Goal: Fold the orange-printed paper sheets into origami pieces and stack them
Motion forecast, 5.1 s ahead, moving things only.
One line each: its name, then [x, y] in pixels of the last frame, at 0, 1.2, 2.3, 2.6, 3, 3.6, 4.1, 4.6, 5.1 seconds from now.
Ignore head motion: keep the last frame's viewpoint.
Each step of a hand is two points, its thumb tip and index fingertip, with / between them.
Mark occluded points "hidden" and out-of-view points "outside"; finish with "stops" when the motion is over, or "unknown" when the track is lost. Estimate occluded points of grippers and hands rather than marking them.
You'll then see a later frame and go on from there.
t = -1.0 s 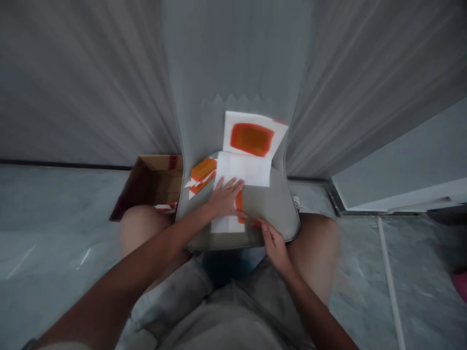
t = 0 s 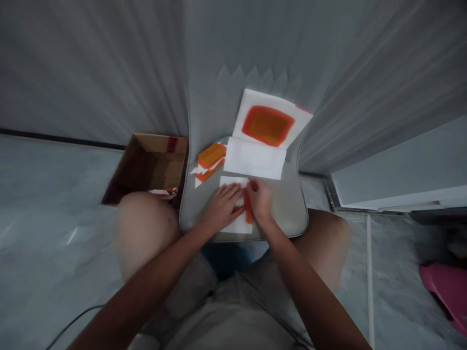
left hand: [243, 204]/[245, 190] [232, 191]/[242, 181] [230, 189]/[238, 180] [230, 188]/[237, 179] [231, 189]/[241, 177] [232, 191]/[240, 179] [232, 191]/[241, 179] [233, 191]/[243, 182] [233, 191]/[243, 184]
right hand: [249, 183]/[246, 181] [240, 194]/[235, 191] [242, 193]/[236, 193] [241, 193]/[236, 193] [241, 193]/[236, 193] [241, 193]/[236, 194] [242, 193]/[236, 187] [243, 194]/[236, 188] [244, 199]/[238, 188]

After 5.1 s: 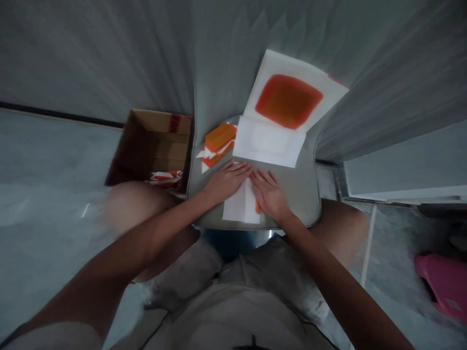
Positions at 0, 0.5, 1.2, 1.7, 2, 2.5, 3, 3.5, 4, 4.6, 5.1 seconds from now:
white and orange folded paper sheet: [242, 195] [242, 196] [241, 197] [238, 197] [248, 200] [246, 199] [249, 200] [253, 201] [260, 202] [267, 205] [267, 202]
left hand: [242, 178]/[253, 171] [243, 178]/[253, 172] [246, 170]/[254, 167] [243, 176]/[239, 158] [244, 173]/[239, 167] [244, 172]/[242, 171] [250, 179]/[255, 176] [251, 182]/[256, 181] [253, 184]/[258, 183] [260, 188]/[262, 179] [264, 173]/[255, 182]
right hand: [255, 187]/[248, 174] [258, 195]/[255, 178] [252, 174]/[253, 170] [245, 178]/[247, 180] [259, 180]/[263, 181] [260, 181]/[263, 180] [261, 178]/[263, 179] [259, 174]/[261, 177] [262, 174]/[262, 173] [264, 172]/[263, 173] [261, 168]/[260, 168]

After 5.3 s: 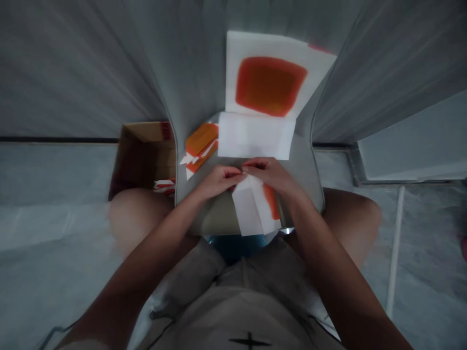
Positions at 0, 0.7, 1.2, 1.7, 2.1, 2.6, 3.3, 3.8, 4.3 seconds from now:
white and orange folded paper sheet: [255, 204] [252, 205] [250, 206] [251, 205] [246, 205] stops
left hand: [247, 176]/[244, 184] [249, 175]/[244, 184] [247, 176]/[245, 182] [245, 179]/[241, 185] [240, 181]/[237, 185] [239, 183]/[239, 178] [237, 179]/[237, 184] [242, 177]/[238, 183] [241, 178]/[239, 182]

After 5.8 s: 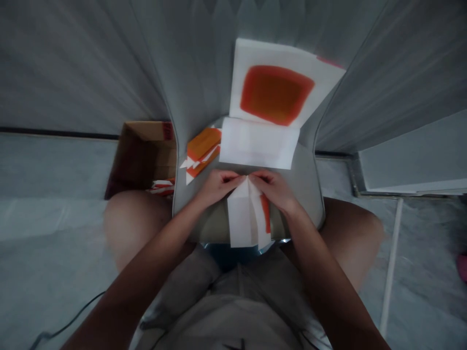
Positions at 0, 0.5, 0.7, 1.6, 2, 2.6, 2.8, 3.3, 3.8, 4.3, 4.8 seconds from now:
left hand: [247, 177]/[243, 185] [249, 180]/[248, 185] [248, 181]/[246, 184] [246, 181]/[244, 185] [245, 180]/[244, 185] [244, 183]/[240, 189] [244, 185]/[241, 190] [246, 186]/[241, 192] [247, 184]/[240, 193] [246, 182]/[239, 191] [241, 186]/[238, 192]

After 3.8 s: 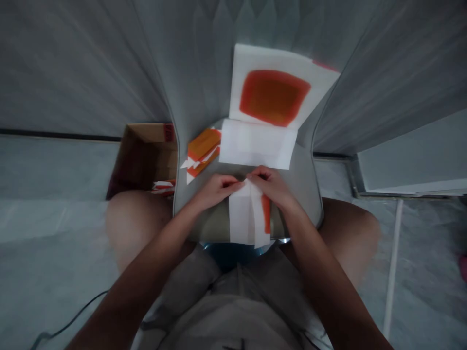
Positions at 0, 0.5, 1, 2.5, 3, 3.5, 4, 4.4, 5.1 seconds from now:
white and orange folded paper sheet: [250, 212] [247, 208] [246, 209] [241, 200] [247, 200] [248, 196] [247, 194] [250, 194] [254, 200]
left hand: [245, 182]/[239, 192] [245, 181]/[238, 189] [240, 184]/[237, 191] [246, 234]/[243, 235] [248, 244]/[262, 231] [251, 212]/[257, 196] [255, 209]/[253, 180] [247, 199]/[249, 175] [244, 198]/[253, 184]
right hand: [246, 174]/[250, 178] [249, 170]/[252, 175] [246, 172]/[248, 177] [253, 209]/[251, 201] [262, 207]/[264, 198] [264, 187]/[265, 184] [261, 171]/[262, 169] [260, 206]/[257, 196] [256, 223]/[250, 212]

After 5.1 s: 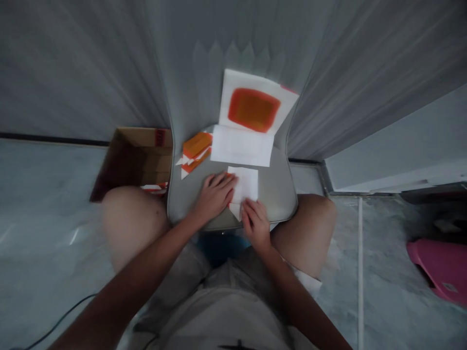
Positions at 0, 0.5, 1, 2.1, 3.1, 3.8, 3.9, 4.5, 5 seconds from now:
white and orange folded paper sheet: [242, 192] [244, 192] [243, 192] [240, 182] [243, 186] stops
left hand: [233, 190]/[241, 179] [234, 190]/[236, 175] [231, 174]/[226, 176] [230, 165]/[226, 161] [242, 174]/[237, 171] [237, 169]/[236, 174] [237, 170]/[236, 174] [228, 197]/[228, 192] [235, 206]/[233, 202]
right hand: [244, 211]/[239, 203] [240, 190]/[237, 184] [240, 188]/[236, 186] [246, 163]/[249, 156] [245, 164]/[250, 157] [243, 166]/[255, 153] [243, 166]/[255, 153] [252, 163]/[262, 149] [247, 205]/[244, 200]

